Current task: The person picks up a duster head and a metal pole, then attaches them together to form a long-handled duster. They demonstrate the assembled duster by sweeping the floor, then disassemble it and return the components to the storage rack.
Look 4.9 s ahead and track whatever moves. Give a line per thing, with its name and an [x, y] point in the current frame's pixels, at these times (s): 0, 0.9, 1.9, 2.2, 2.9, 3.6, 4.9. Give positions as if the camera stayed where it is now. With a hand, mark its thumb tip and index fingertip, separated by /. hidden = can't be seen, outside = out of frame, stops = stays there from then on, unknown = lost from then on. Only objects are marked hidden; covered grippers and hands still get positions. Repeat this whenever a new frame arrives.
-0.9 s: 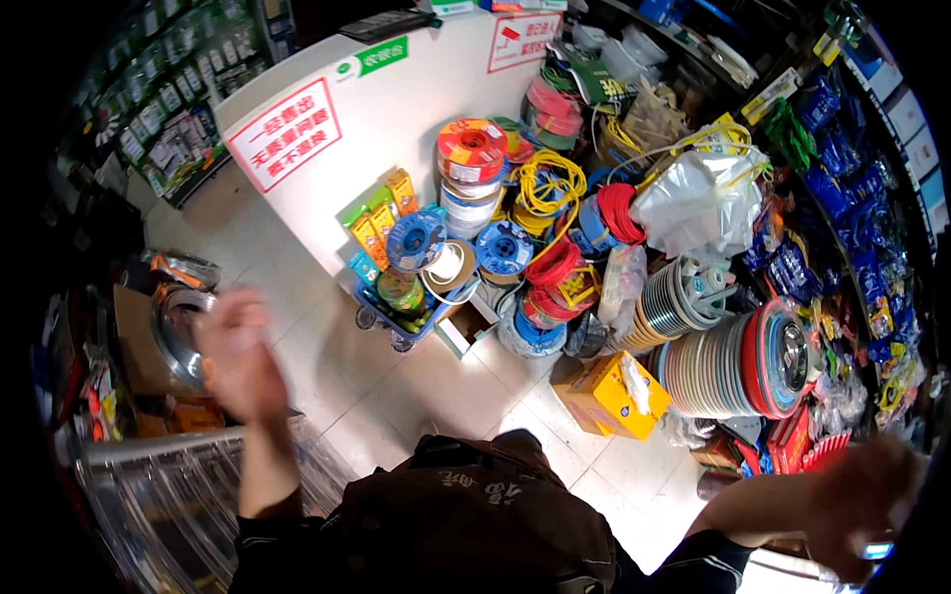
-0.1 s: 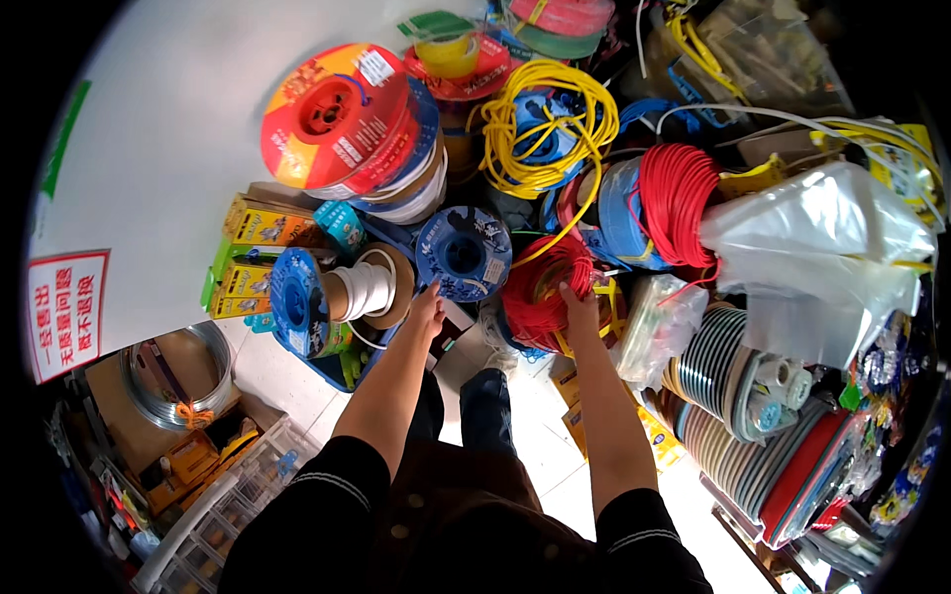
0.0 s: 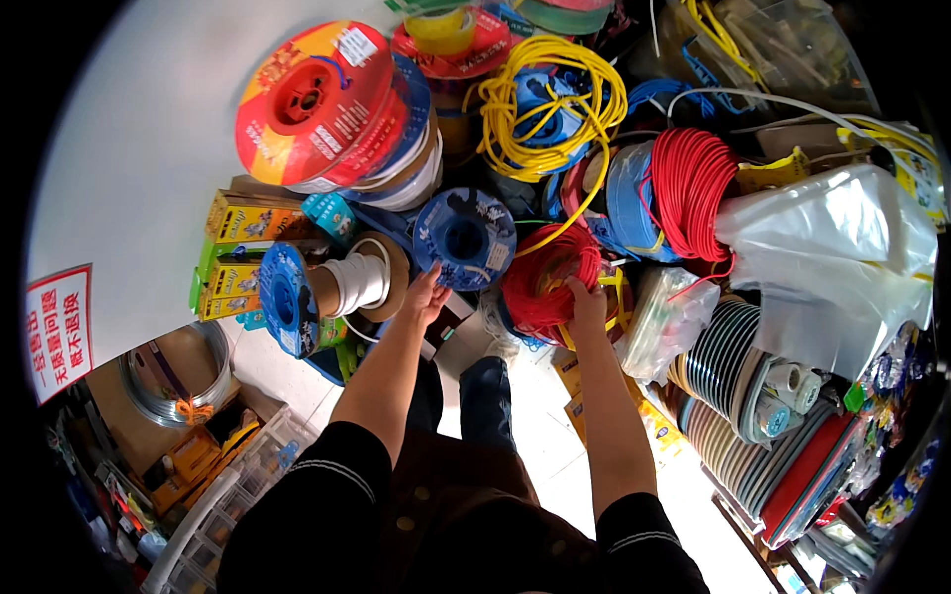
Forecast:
blue spool of white cable: [330, 290] [330, 290] [384, 335] [485, 258] [493, 187] stops
coil of red wire: [550, 278] [571, 303] [573, 300] [573, 300] [573, 300] [577, 294] [701, 501]
blue cable spool with white lettering: [464, 239] [480, 206] [468, 216] hidden hidden hidden hidden
left hand: [436, 265]/[435, 270] [458, 218]/[452, 218] [352, 393]/[354, 361] [441, 286]/[449, 273] [435, 215]/[443, 201] [385, 205]/[422, 198] [381, 424]/[382, 414]
right hand: [571, 280]/[574, 275] [597, 341]/[609, 333] [450, 356]/[444, 342] [551, 282]/[540, 267] [542, 218]/[539, 202] [549, 278]/[535, 275] outside

